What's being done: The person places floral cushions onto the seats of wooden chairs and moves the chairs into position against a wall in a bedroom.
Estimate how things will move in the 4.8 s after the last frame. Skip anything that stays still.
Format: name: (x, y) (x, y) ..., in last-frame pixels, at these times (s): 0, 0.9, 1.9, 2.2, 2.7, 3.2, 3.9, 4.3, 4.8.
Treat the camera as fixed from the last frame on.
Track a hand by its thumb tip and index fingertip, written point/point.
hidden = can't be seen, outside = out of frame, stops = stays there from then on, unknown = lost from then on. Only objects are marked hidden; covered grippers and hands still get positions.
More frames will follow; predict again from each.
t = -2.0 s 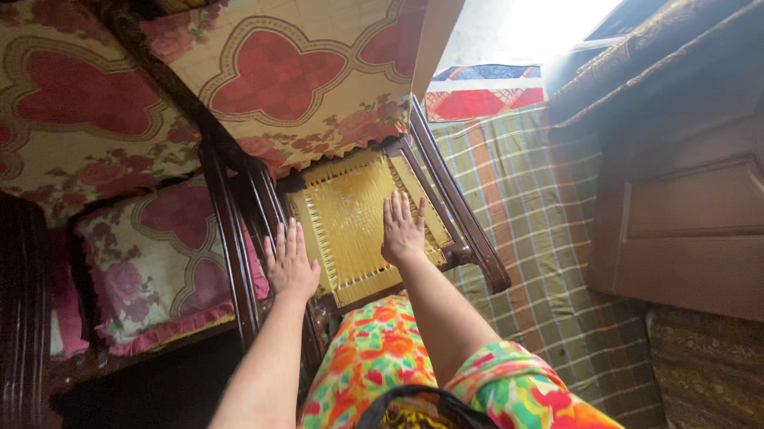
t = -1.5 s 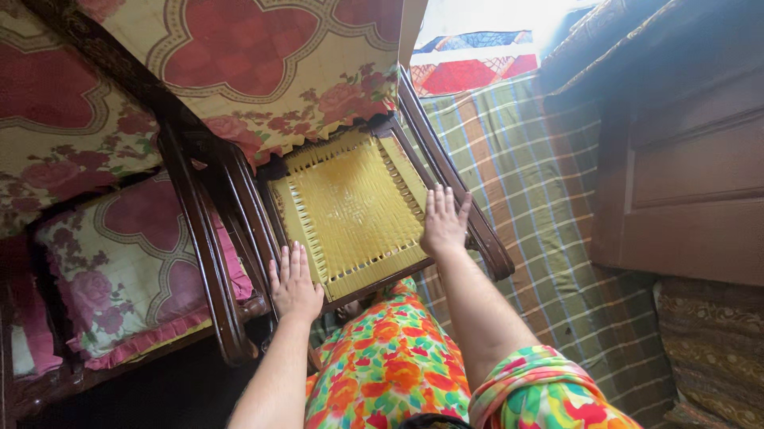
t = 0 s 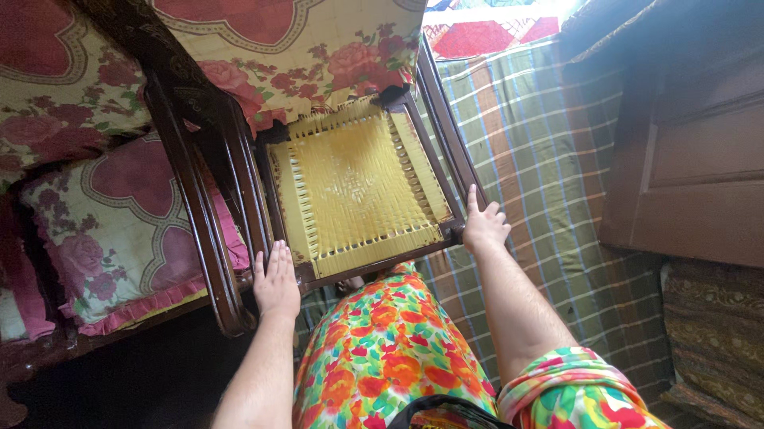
wooden armchair with bare yellow woven seat: (340, 133) (302, 42) stops
wooden armchair with floral cushions, two large pink motifs on its back: (90, 161) (90, 161) (90, 161) (90, 161) (82, 154) (88, 158) (82, 157) (77, 154) (82, 144)
left hand: (286, 274)/(284, 248) (266, 229)/(234, 183) (215, 249)/(164, 230) (214, 263)/(172, 242) (234, 254)/(195, 240) (244, 254)/(200, 241) (112, 172)/(37, 148) outside outside
right hand: (471, 228)/(475, 185) (335, 108)/(320, 68) outside outside outside outside outside outside outside

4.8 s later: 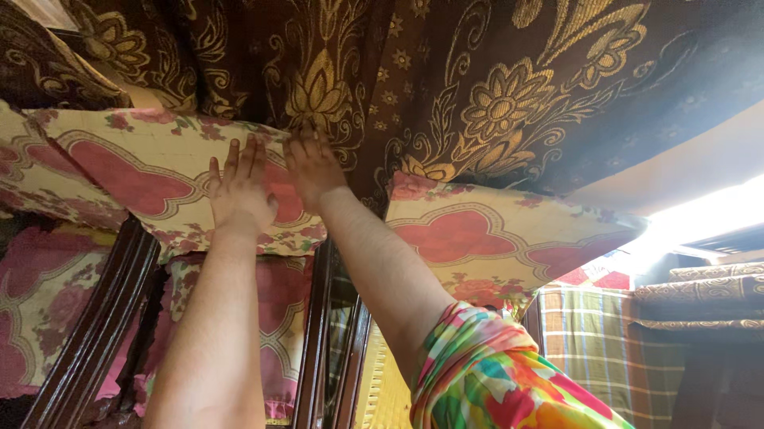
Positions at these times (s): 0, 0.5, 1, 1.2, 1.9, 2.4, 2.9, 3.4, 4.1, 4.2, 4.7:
wooden armchair with floral cushions, two large pink motifs on its back: (245, 253) (243, 252) (245, 253) (247, 256) (273, 259) (262, 267) stops
left hand: (269, 199)/(257, 141) (270, 178)/(266, 124) (270, 181)/(270, 132) (276, 185)/(276, 135) (319, 197)/(321, 146) (296, 312)/(279, 264) (254, 404)/(222, 356) outside outside outside outside
right hand: (310, 190)/(287, 139) (314, 190)/(288, 139) (312, 180)/(290, 145) (313, 175)/(293, 146) (354, 196)/(339, 157) (366, 268)/(356, 225) (325, 362)/(313, 315) (332, 418)/(311, 371) (111, 427)/(86, 376) (84, 426)/(55, 377) outside

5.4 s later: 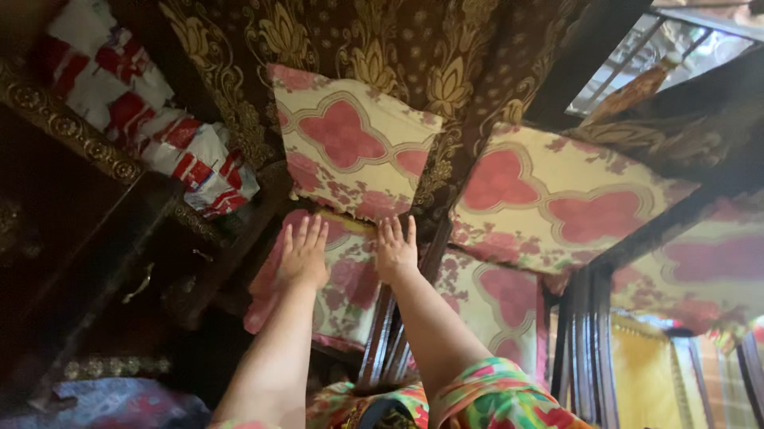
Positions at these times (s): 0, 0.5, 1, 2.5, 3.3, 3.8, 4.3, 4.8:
wooden armchair with floral cushions, one central pink motif on its back: (346, 220) (346, 220) (346, 220) (348, 198) (352, 192) stops
left hand: (328, 268)/(323, 223) (275, 251)/(277, 210) (286, 219)/(292, 178) (348, 119)/(353, 75) (365, 118)/(365, 79) (373, 134)/(365, 75) (369, 162)/(365, 118) (318, 247)/(333, 212)
right hand: (379, 249)/(381, 218) (337, 255)/(342, 220) (348, 230)/(355, 201) (405, 135)/(416, 116) (414, 155)/(428, 116) (421, 159)/(431, 116) (424, 213)/(434, 179) (392, 284)/(415, 264)

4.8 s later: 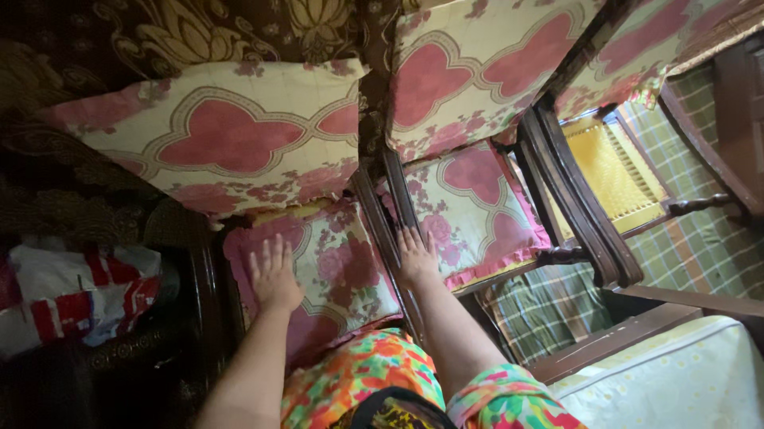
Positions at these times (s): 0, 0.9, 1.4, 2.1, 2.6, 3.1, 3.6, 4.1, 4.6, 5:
left hand: (299, 286)/(284, 241) (233, 341)/(224, 319) (236, 339)/(231, 317) (226, 351)/(217, 328) (225, 356)/(217, 329) (225, 353)/(217, 329) (297, 319)/(299, 292) (381, 250)/(403, 227) (388, 229)/(420, 213) (386, 225)/(423, 213)
right hand: (398, 265)/(402, 229) (403, 299)/(394, 269) (398, 296)/(393, 271) (403, 299)/(393, 271) (401, 298)/(394, 272) (400, 297)/(393, 271) (389, 296)/(429, 261) (393, 293)/(434, 260) stops

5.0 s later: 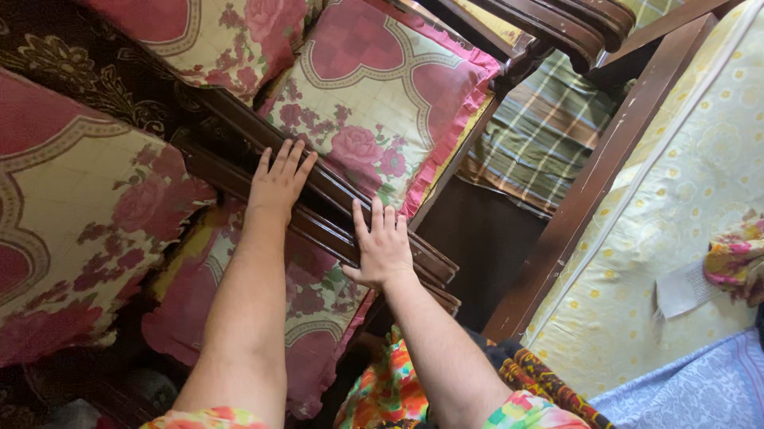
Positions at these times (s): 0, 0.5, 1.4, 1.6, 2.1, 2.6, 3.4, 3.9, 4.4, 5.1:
left hand: (284, 198)/(313, 150) (280, 210)/(311, 151) (351, 221)/(320, 172) (357, 220)/(320, 183) (367, 224)/(328, 192) (379, 233)/(337, 203) (426, 232)/(405, 222) (395, 215)/(369, 186) (390, 219)/(364, 192) (394, 224)/(360, 192)
right hand: (346, 271)/(359, 199) (345, 269)/(359, 199) (343, 263)/(367, 195) (366, 247)/(395, 215) (376, 248)/(404, 228) (398, 237)/(413, 238) (446, 242)/(444, 258) (413, 247)/(418, 207) (401, 253)/(400, 214) (422, 220)/(423, 171)

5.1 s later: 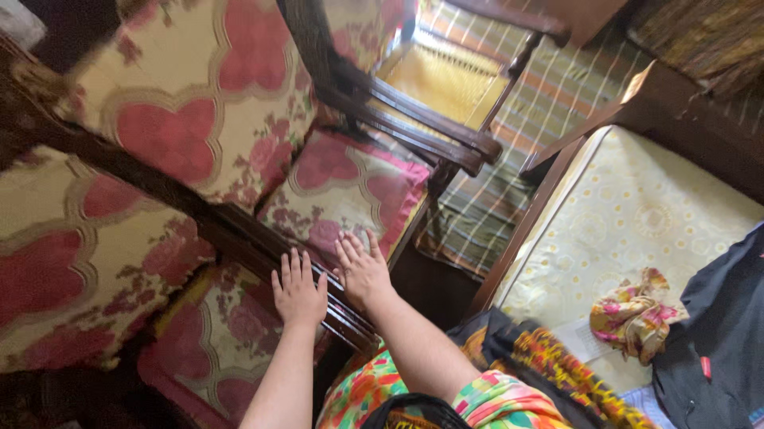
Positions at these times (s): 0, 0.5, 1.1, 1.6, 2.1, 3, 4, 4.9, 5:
left hand: (324, 275)/(302, 252) (342, 262)/(318, 234) (389, 175)/(362, 154) (397, 154)/(369, 136) (420, 77)/(398, 46) (446, 32)/(417, 13) (450, 88)/(418, 81) (435, 25)/(404, 25) (433, 20)/(401, 23)
right hand: (336, 270)/(339, 238) (362, 234)/(367, 203) (412, 144)/(413, 120) (431, 114)/(430, 93) (457, 68)/(463, 47) (469, 4)/outside (478, 37)/(462, 23) (442, 1)/outside outside

